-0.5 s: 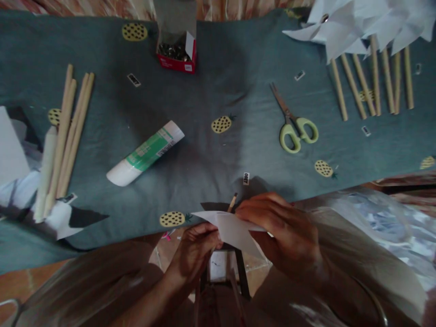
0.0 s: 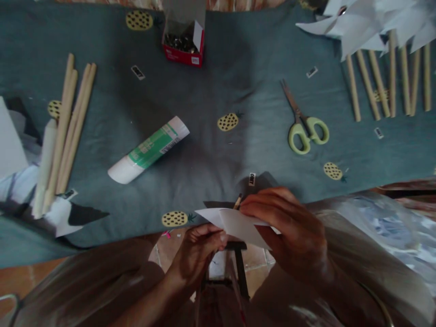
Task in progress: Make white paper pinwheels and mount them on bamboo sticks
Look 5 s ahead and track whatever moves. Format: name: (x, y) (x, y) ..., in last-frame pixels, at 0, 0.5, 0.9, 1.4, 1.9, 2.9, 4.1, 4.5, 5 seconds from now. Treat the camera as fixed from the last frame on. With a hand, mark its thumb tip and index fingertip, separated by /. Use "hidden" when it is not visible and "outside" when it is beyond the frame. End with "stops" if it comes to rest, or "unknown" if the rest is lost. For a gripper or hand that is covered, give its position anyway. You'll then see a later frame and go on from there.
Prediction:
white paper pinwheel: (235, 224) (234, 220) (234, 220) (233, 214) (233, 203) (235, 198) stops
bamboo stick: (225, 232) (225, 231) (225, 232) (224, 233) (225, 260) (224, 278) (215, 274) (222, 276) (235, 277)
left hand: (234, 237)/(226, 243) (229, 234)/(223, 243) (228, 234)/(223, 244) (230, 236)/(228, 240) (242, 252)/(231, 237) (244, 272)/(234, 243) (236, 264)/(229, 246) (241, 266)/(231, 247) (253, 269)/(238, 248)
right hand: (256, 215)/(239, 212) (256, 213)/(238, 209) (256, 212)/(238, 209) (249, 207)/(239, 208) (239, 200)/(237, 201) (237, 198)/(240, 197) (237, 199)/(240, 198) stops

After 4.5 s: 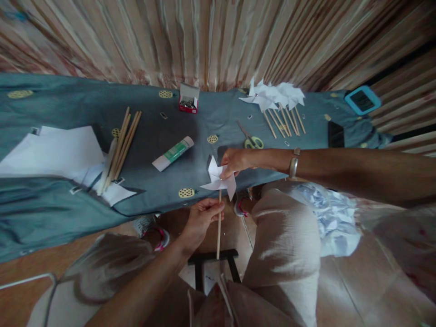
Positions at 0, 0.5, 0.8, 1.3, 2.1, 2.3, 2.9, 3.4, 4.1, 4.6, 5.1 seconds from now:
white paper pinwheel: (221, 177) (220, 178) (221, 178) (227, 168) (213, 128) (216, 128) (206, 116) (203, 114) (221, 127) (220, 124) (220, 123)
bamboo stick: (219, 219) (227, 218) (225, 219) (228, 214) (221, 172) (222, 173) (215, 165) (213, 160) (222, 171) (222, 167) (221, 167)
left hand: (229, 203)/(223, 206) (235, 203)/(227, 206) (232, 208)/(228, 207) (237, 204)/(232, 199) (230, 161)/(223, 160) (232, 163)/(225, 162) (223, 153)/(216, 152) (218, 150)/(213, 151) (230, 164)/(224, 162) (230, 161)/(222, 160) (229, 161)/(221, 159)
right hand: (222, 179)/(225, 177) (221, 180)/(225, 178) (222, 181)/(225, 177) (224, 169)/(224, 166) (240, 124)/(234, 131) (243, 122)/(237, 129) (226, 144)/(220, 153) (213, 172)/(216, 179) (239, 132)/(238, 129) (237, 137)/(235, 134) (235, 141)/(230, 139)

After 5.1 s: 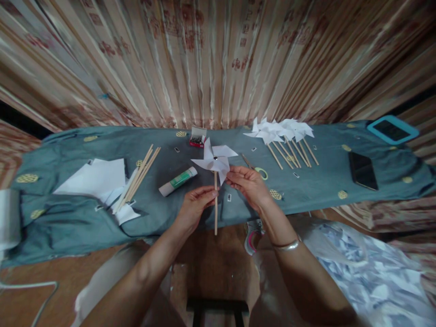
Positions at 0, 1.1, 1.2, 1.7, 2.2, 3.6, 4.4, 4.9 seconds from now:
right hand: (226, 175)/(227, 172) (246, 158)/(245, 161) (244, 158)/(244, 161) (237, 164)/(238, 169) (228, 171)/(229, 179) (218, 175)/(221, 186) (246, 158)/(244, 161) (239, 164)/(241, 165)

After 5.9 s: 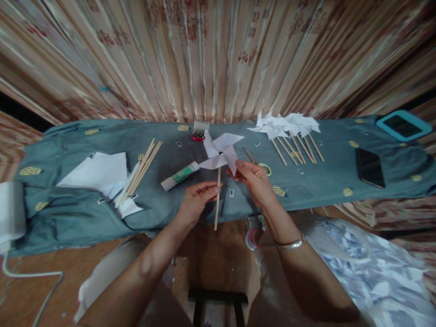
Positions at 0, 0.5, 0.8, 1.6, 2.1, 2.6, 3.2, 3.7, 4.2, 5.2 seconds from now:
white paper pinwheel: (220, 153) (224, 155) (226, 157) (224, 156) (226, 157) (227, 158) (225, 158) (225, 157) (224, 157) (220, 155)
right hand: (235, 162)/(231, 172) (245, 152)/(234, 164) (245, 151)/(236, 164) (243, 155)/(242, 167) (241, 157)/(241, 169) (239, 158)/(239, 170) (236, 163)/(239, 172) (233, 164)/(235, 170) (234, 163)/(236, 171) (238, 157)/(235, 169)

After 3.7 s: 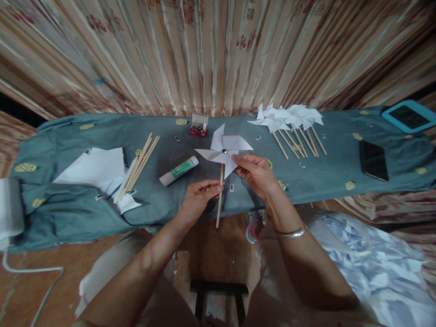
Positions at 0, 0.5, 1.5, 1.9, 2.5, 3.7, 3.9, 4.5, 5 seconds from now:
right hand: (232, 157)/(235, 164) (234, 157)/(236, 165) (238, 150)/(235, 163) (237, 148)/(237, 158) (232, 155)/(236, 162) (240, 147)/(240, 156) (238, 149)/(239, 157) (235, 152)/(236, 161) (229, 155)/(231, 163)

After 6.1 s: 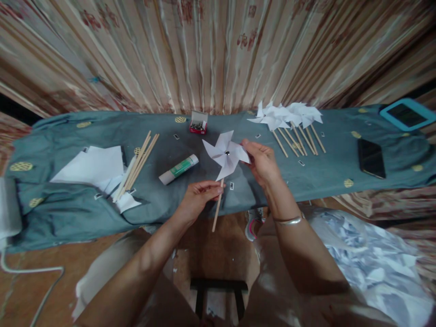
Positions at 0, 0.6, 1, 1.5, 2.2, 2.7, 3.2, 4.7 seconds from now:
white paper pinwheel: (227, 153) (220, 148) (218, 146) (217, 146) (215, 146) (226, 157) (222, 153) (217, 149)
bamboo stick: (220, 193) (217, 188) (216, 186) (215, 186) (213, 188) (218, 196) (216, 193) (215, 189)
left hand: (228, 189)/(225, 186) (223, 185)/(220, 182) (222, 183)/(219, 180) (222, 183)/(219, 179) (219, 182)/(216, 181) (224, 193)/(223, 192) (223, 189)/(220, 189) (219, 185)/(218, 184)
right hand: (240, 139)/(241, 150) (235, 146)/(241, 158) (232, 148)/(238, 160) (228, 152)/(231, 162) (255, 137)/(251, 150) (235, 137)/(232, 149) (229, 142)/(231, 154) (221, 151)/(226, 161)

